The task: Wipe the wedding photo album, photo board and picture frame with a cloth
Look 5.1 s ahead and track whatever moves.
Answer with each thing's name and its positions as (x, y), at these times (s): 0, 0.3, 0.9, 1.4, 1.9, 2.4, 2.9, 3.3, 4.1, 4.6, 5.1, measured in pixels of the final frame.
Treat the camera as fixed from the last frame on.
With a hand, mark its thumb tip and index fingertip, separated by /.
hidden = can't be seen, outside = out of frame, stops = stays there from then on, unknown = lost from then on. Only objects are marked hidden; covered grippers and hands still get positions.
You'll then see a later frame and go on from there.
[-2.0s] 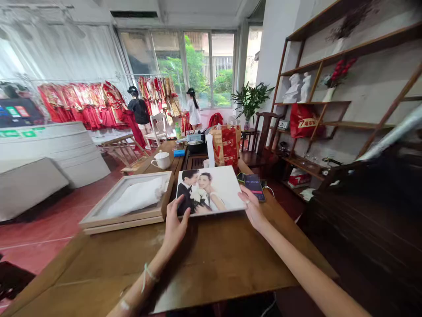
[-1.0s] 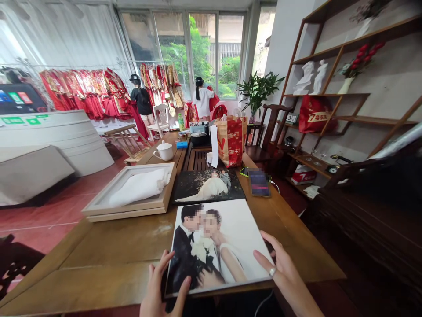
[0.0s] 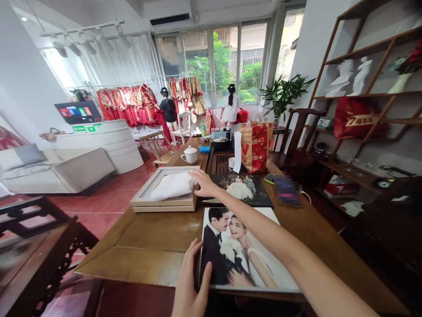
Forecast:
folded white cloth: (174, 185) (174, 176) (290, 227) (287, 234) (282, 212) (280, 262) (263, 250) (283, 224) (266, 256) (303, 269) (223, 214)
left hand: (208, 263)/(203, 245) (203, 243)/(201, 231) (211, 225)/(207, 217) (217, 231)/(214, 216) (221, 243)/(223, 223) (222, 243)/(224, 223) (219, 241)/(222, 221) (217, 239)/(222, 222) (210, 230)/(217, 218) (221, 241)/(224, 226) (220, 240)/(222, 227)
right hand: (195, 193)/(186, 177) (188, 180)/(186, 175) (304, 215)/(289, 215) (294, 220)/(286, 218) (293, 233)/(275, 212) (302, 298)/(258, 256) (270, 285)/(235, 245) (275, 245)/(255, 215) (245, 275)/(233, 235) (287, 285)/(259, 244) (217, 226)/(210, 209)

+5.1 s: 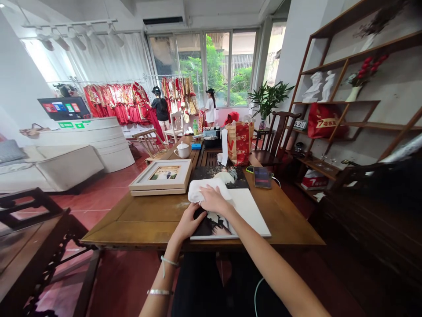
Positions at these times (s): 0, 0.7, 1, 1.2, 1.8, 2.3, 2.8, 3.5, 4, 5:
folded white cloth: (208, 192) (227, 225) (258, 209) (243, 192) (256, 205) (233, 226) (243, 193) (250, 206) (240, 227) (249, 216)
left hand: (205, 212)/(207, 204) (201, 207)/(206, 201) (202, 211)/(207, 202) (202, 210)/(207, 202) (202, 211)/(205, 201) (201, 211)/(205, 201) (201, 211)/(205, 201) (201, 212)/(208, 204) (202, 212)/(208, 204) (199, 205)/(204, 199)
right hand: (203, 202)/(198, 191) (226, 251)/(206, 225) (257, 226)/(237, 206) (238, 206)/(227, 192) (254, 221)/(238, 200) (237, 253)/(210, 226) (240, 204)/(230, 188) (246, 222)/(232, 200) (242, 252)/(219, 220) (242, 237)/(226, 211)

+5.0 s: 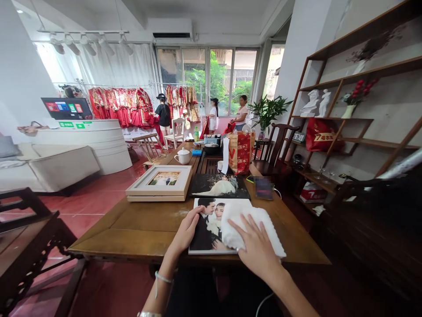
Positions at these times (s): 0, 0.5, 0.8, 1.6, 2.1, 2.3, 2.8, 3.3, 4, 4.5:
folded white cloth: (251, 229) (225, 238) (248, 212) (246, 205) (231, 245) (244, 219) (222, 229) (220, 209) (244, 210) (250, 235)
left hand: (199, 215)/(205, 209) (198, 215)/(202, 206) (206, 226)/(209, 213) (202, 219)/(206, 210) (200, 220)/(203, 208) (200, 220)/(204, 208) (198, 214)/(200, 205) (198, 214)/(200, 204) (202, 223)/(206, 210) (201, 222)/(206, 210)
right hand: (244, 252)/(227, 222) (217, 266)/(203, 237) (232, 222)/(228, 208) (234, 215)/(228, 201) (239, 279)/(208, 247) (242, 240)/(223, 217) (216, 257)/(199, 228) (213, 228)/(204, 208) (234, 226)/(223, 206) (253, 261)/(228, 234)

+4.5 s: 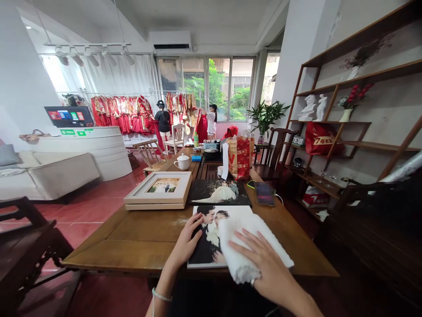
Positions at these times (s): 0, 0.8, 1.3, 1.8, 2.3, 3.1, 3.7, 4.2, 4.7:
folded white cloth: (251, 245) (265, 254) (243, 211) (250, 241) (223, 240) (224, 262) (217, 211) (256, 217) (248, 227)
right hand: (256, 274)/(228, 244) (272, 285)/(241, 248) (236, 227)/(224, 207) (257, 271)/(229, 240) (208, 267)/(202, 232) (211, 300)/(198, 258) (211, 225)/(202, 209) (249, 228)/(239, 210) unknown

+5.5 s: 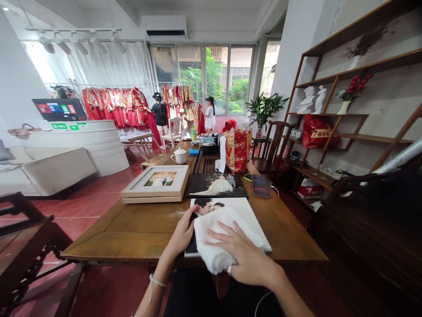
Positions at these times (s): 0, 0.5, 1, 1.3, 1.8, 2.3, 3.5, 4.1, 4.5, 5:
folded white cloth: (227, 237) (229, 209) (247, 217) (230, 203) (248, 212) (233, 236) (251, 211) (237, 241) (237, 205) (251, 219)
left hand: (195, 218)/(198, 206) (195, 216)/(198, 205) (203, 226)/(201, 206) (203, 224)/(200, 206) (198, 222)/(201, 207) stops
right hand: (230, 266)/(205, 241) (219, 226)/(212, 206) (232, 225)/(229, 211) (221, 217)/(215, 200) (239, 229)/(227, 211) (243, 269)/(211, 241) (246, 225)/(230, 206) (248, 270)/(215, 241) (225, 221)/(218, 203) (248, 244)/(226, 219)

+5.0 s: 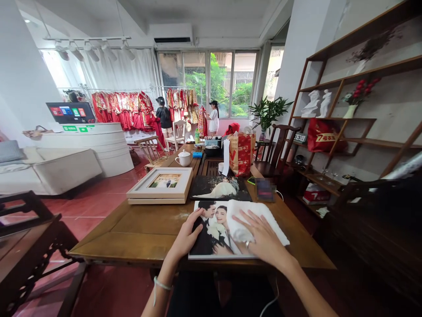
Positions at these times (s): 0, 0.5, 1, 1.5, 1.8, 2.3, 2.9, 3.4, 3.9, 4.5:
folded white cloth: (256, 223) (233, 238) (247, 213) (241, 243) (252, 216) (241, 238) (226, 244) (253, 215) (239, 245) (247, 214)
left hand: (202, 225)/(205, 210) (201, 225)/(205, 211) (201, 226)/(205, 211) (198, 224)/(205, 211) (197, 226)/(205, 211) (197, 226)/(205, 211) (197, 217)/(203, 210) (201, 224)/(205, 209) stops
right hand: (252, 249)/(230, 222) (234, 264)/(209, 232) (236, 226)/(227, 207) (253, 277)/(218, 245) (244, 230)/(232, 210) (256, 267)/(223, 246) (218, 274)/(200, 240) (246, 230)/(233, 211) (256, 279)/(221, 248) (244, 232)/(226, 211)

